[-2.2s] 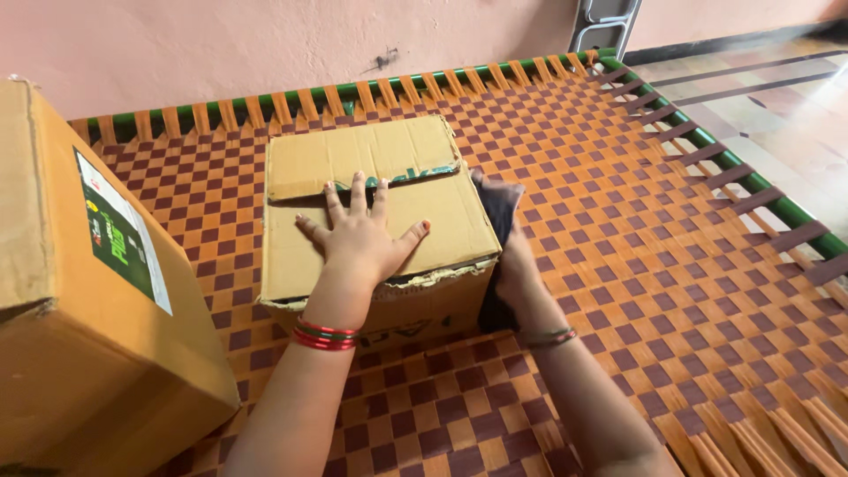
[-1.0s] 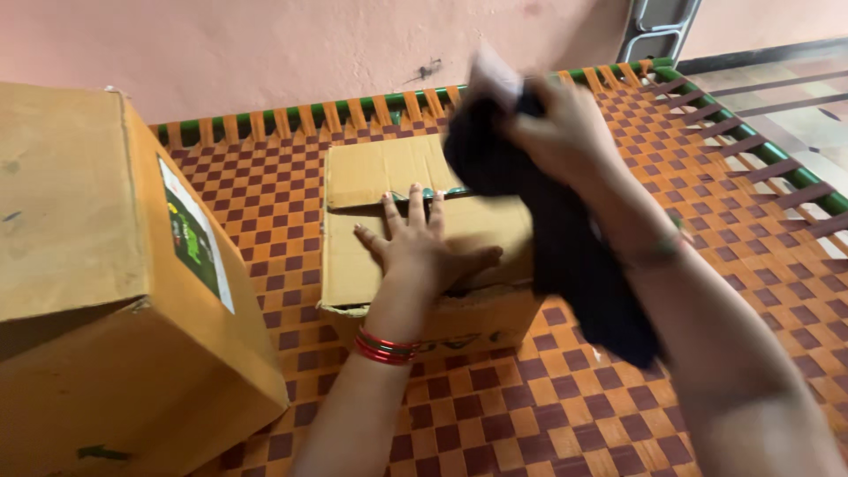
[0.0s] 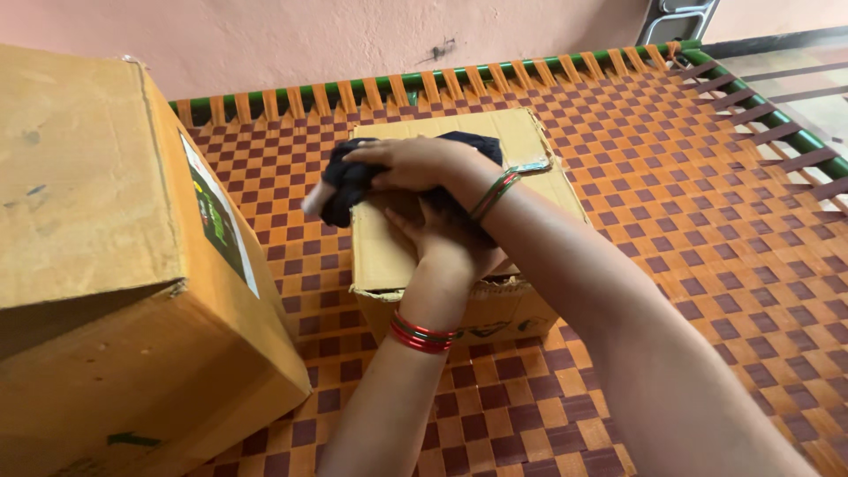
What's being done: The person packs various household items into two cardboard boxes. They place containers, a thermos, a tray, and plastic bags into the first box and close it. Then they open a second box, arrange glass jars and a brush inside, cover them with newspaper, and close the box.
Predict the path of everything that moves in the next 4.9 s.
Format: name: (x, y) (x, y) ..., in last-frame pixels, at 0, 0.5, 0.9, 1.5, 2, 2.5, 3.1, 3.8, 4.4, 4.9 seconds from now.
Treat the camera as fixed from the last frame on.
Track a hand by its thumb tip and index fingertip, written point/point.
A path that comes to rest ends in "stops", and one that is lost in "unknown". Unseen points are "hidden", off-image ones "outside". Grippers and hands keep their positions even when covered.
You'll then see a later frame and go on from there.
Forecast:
small Arka cardboard box: (464, 232) (464, 232) (476, 229) (483, 230) (481, 235) (476, 230) (489, 238) stops
dark cloth with white patch: (404, 172) (598, 172) (694, 240) stops
folded newspaper: hidden hidden hidden (529, 199) (464, 211) (487, 146) (554, 147) (567, 140) stops
white fluffy bottle brush: hidden hidden hidden hidden hidden (459, 230) (459, 230) (459, 230) (459, 230) (482, 227)
left hand: (525, 245)/(472, 177) (511, 210)/(468, 173) (473, 257)/(433, 203) (494, 281)/(459, 187) (308, 232)/(326, 193) (395, 248)/(386, 231) (418, 146)/(420, 134) (472, 201)/(457, 192) (462, 250)/(425, 207) (451, 206)/(417, 154)
right hand: (374, 186)/(345, 159) (607, 154)/(604, 140) (484, 265)/(472, 247) (653, 152)/(663, 136) (505, 261)/(504, 222) (551, 147)/(544, 103) (602, 180)/(601, 151) (591, 182)/(609, 148) stops

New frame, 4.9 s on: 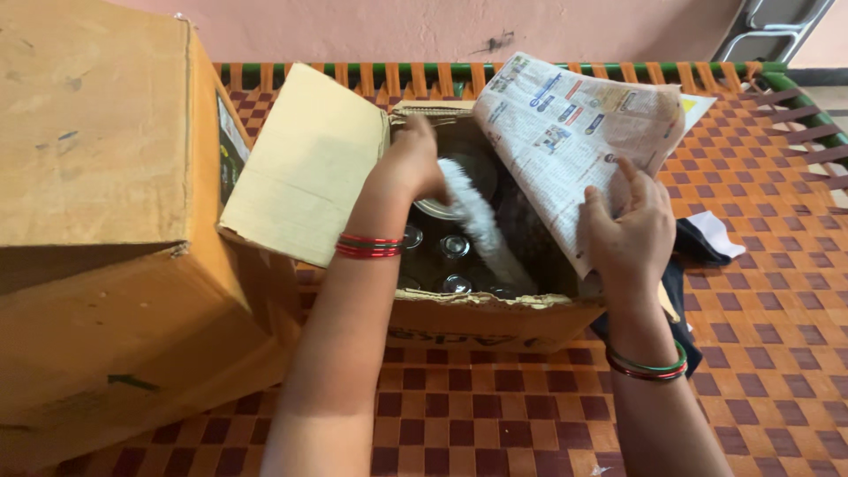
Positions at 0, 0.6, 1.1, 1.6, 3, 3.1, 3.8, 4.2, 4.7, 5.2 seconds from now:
folded newspaper: (579, 143) (568, 145) (564, 146) (565, 146) (578, 134) (577, 133) (590, 132) (599, 128) (552, 167) (770, 121)
white fluffy bottle brush: (480, 223) (471, 224) (471, 224) (471, 224) (477, 225) (478, 226) (402, 117) (379, 110) (344, 75) (320, 55)
left hand: (453, 197)/(427, 140) (433, 262)/(411, 232) (436, 254)/(408, 227) (444, 266)/(413, 241) (457, 194)/(445, 168) (446, 197)/(449, 167) (338, 55)/(307, 44) (266, 84)/(258, 79) (188, 78)/(168, 73) (169, 57)/(147, 51)
right hand: (592, 194)/(624, 162) (583, 195)/(614, 163) (583, 199)/(611, 165) (581, 200)/(609, 166) (604, 193)/(623, 151) (601, 194)/(620, 155) (610, 188)/(637, 149) (617, 191)/(658, 148) (581, 216)/(632, 143) (847, 168)/(833, 183)

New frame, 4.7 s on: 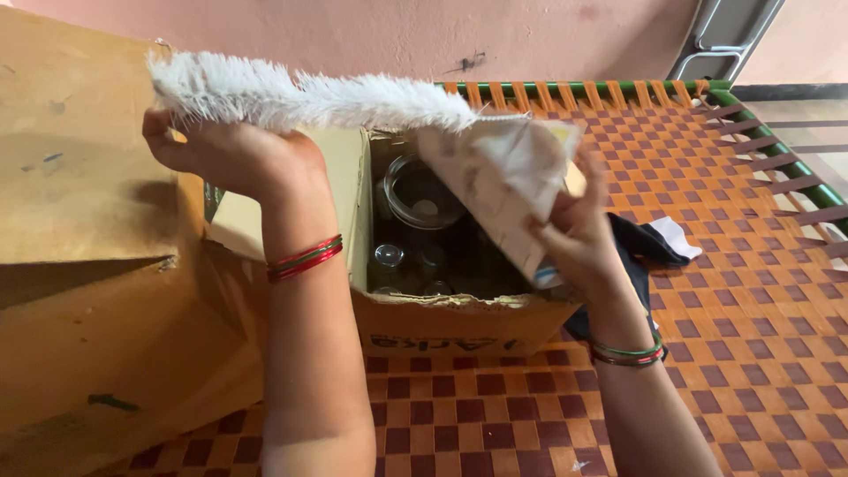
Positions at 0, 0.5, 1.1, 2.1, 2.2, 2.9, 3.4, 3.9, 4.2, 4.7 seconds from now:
small Arka cardboard box: (464, 238) (464, 238) (464, 238) (464, 238) (464, 238) (464, 238) (444, 240) (452, 240) (451, 240) (451, 233)
folded newspaper: (504, 179) (687, 136) (719, 288) (708, 293) (717, 298) (455, 193) (446, 202) (446, 202) (446, 202) hidden
white fluffy bottle brush: (315, 101) (293, 83) (439, 144) (426, 206) (432, 207) hidden hidden hidden hidden hidden
left hand: (172, 105)/(154, 101) (156, 87)/(135, 82) (340, 129)/(330, 121) (370, 136)/(365, 136) (392, 156)/(382, 154) (340, 166)/(321, 177) (309, 259)/(296, 267) (401, 247)/(399, 236) (411, 227)/(402, 226) (471, 268)/(469, 221)
right hand: (533, 222)/(573, 157) (754, 175)/(744, 188) (638, 247)/(643, 201) (669, 297)/(662, 289) (701, 278)/(695, 270) (425, 251)/(408, 243) (556, 213)/(579, 197) (749, 202)/(696, 190) (476, 267)/(479, 255) (504, 138)/(514, 126)

